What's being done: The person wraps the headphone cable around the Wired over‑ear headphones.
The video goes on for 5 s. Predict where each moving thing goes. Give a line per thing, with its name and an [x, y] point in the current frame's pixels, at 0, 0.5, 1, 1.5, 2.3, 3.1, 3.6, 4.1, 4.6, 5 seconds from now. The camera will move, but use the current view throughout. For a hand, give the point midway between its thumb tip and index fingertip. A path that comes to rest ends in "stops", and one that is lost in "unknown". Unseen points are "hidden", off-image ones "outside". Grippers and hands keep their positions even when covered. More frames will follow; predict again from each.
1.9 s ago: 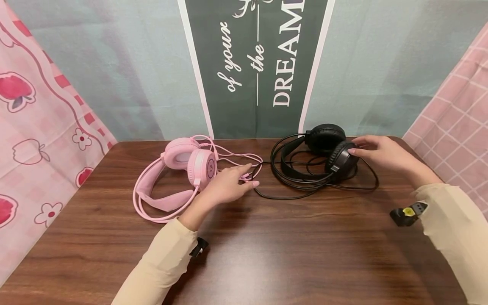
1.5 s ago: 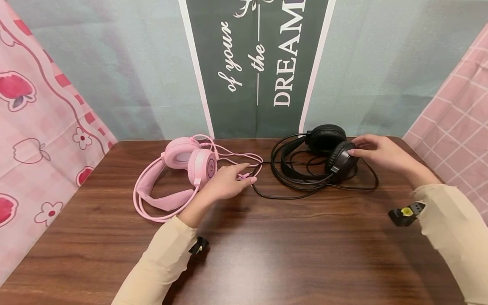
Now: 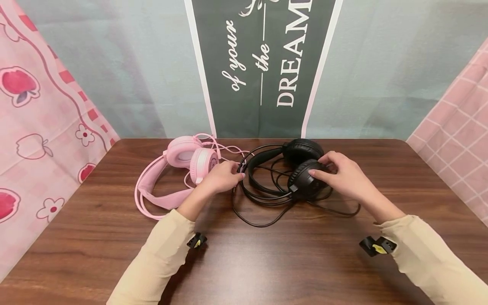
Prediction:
left hand: [246, 173] [249, 179] [252, 175] [255, 168] [261, 160] [257, 167] [253, 167] [252, 172] [263, 165] [254, 171]
right hand: [322, 168] [325, 166] [326, 167] [328, 167] [334, 167] stops

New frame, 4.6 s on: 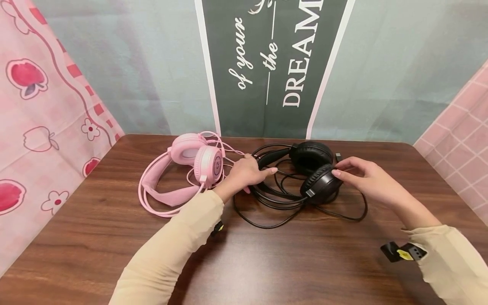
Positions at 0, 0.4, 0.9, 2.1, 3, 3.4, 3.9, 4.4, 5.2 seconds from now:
black wired over-ear headphones: [297, 175] [296, 176] [296, 177] [288, 167] [262, 149] [241, 145] [248, 148] [263, 148] [274, 174]
left hand: [267, 165] [258, 171] [257, 174] [247, 163] [213, 148] [194, 149] [202, 150] [213, 149] [223, 168]
right hand: [343, 172] [341, 172] [343, 173] [360, 159] [366, 172] [375, 163] [372, 153] [351, 149] [345, 148]

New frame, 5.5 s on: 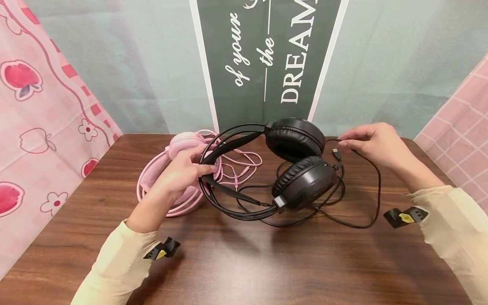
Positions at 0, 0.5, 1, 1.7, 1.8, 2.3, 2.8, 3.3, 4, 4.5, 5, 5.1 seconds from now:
black wired over-ear headphones: [272, 169] [274, 178] [258, 168] [267, 184] [271, 186] [255, 156] [228, 148] [230, 144] [224, 144] [224, 145] [244, 143] [248, 142]
left hand: [221, 162] [223, 164] [209, 155] [221, 164] [225, 163] [206, 149] [187, 150] [187, 147] [183, 148] [185, 154] [204, 152] [209, 152]
right hand: [346, 141] [346, 139] [348, 145] [332, 140] [330, 142] [353, 137] [382, 137] [337, 170] [329, 198] [341, 183] [323, 181] [320, 180]

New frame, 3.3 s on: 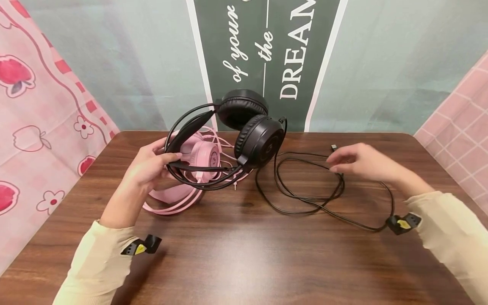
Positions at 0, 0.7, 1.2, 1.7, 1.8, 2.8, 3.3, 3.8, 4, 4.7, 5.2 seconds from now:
black wired over-ear headphones: [228, 141] [222, 142] [221, 143] [242, 141] [246, 140] [264, 158] [272, 170] [270, 183] [267, 183] [275, 191] [286, 197]
left hand: [184, 145] [180, 147] [182, 152] [202, 150] [206, 150] [224, 157] [229, 164] [229, 171] [225, 171] [233, 170] [243, 175]
right hand: [336, 167] [329, 196] [341, 181] [322, 179] [319, 178] [315, 161] [318, 154] [333, 145] [336, 145] [328, 140] [315, 141]

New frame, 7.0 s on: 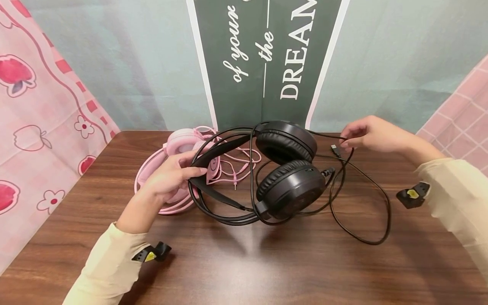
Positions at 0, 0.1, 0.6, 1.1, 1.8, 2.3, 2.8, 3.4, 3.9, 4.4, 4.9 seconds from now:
black wired over-ear headphones: [261, 173] [258, 172] [250, 163] [243, 163] [249, 144] [239, 125] [229, 123] [226, 126] [228, 128] [236, 122] [242, 121]
left hand: [213, 166] [211, 166] [203, 164] [197, 165] [202, 159] [200, 150] [197, 147] [195, 148] [196, 148] [203, 142] [209, 139]
right hand: [350, 145] [353, 143] [361, 142] [362, 138] [343, 152] [339, 165] [325, 179] [317, 180] [314, 172] [316, 165] [320, 161]

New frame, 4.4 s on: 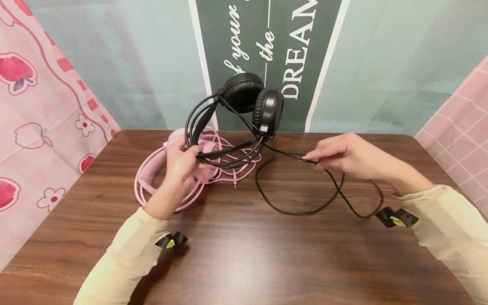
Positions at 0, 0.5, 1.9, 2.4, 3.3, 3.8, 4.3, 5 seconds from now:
black wired over-ear headphones: [236, 120] [242, 119] [268, 150] [267, 154] [268, 163] [266, 164] [268, 165] [271, 169]
left hand: [204, 140] [210, 137] [229, 151] [229, 155] [230, 160] [229, 163] stops
right hand: [317, 163] [321, 159] [324, 135] [330, 132] [342, 122] [347, 122] [344, 124] [342, 122]

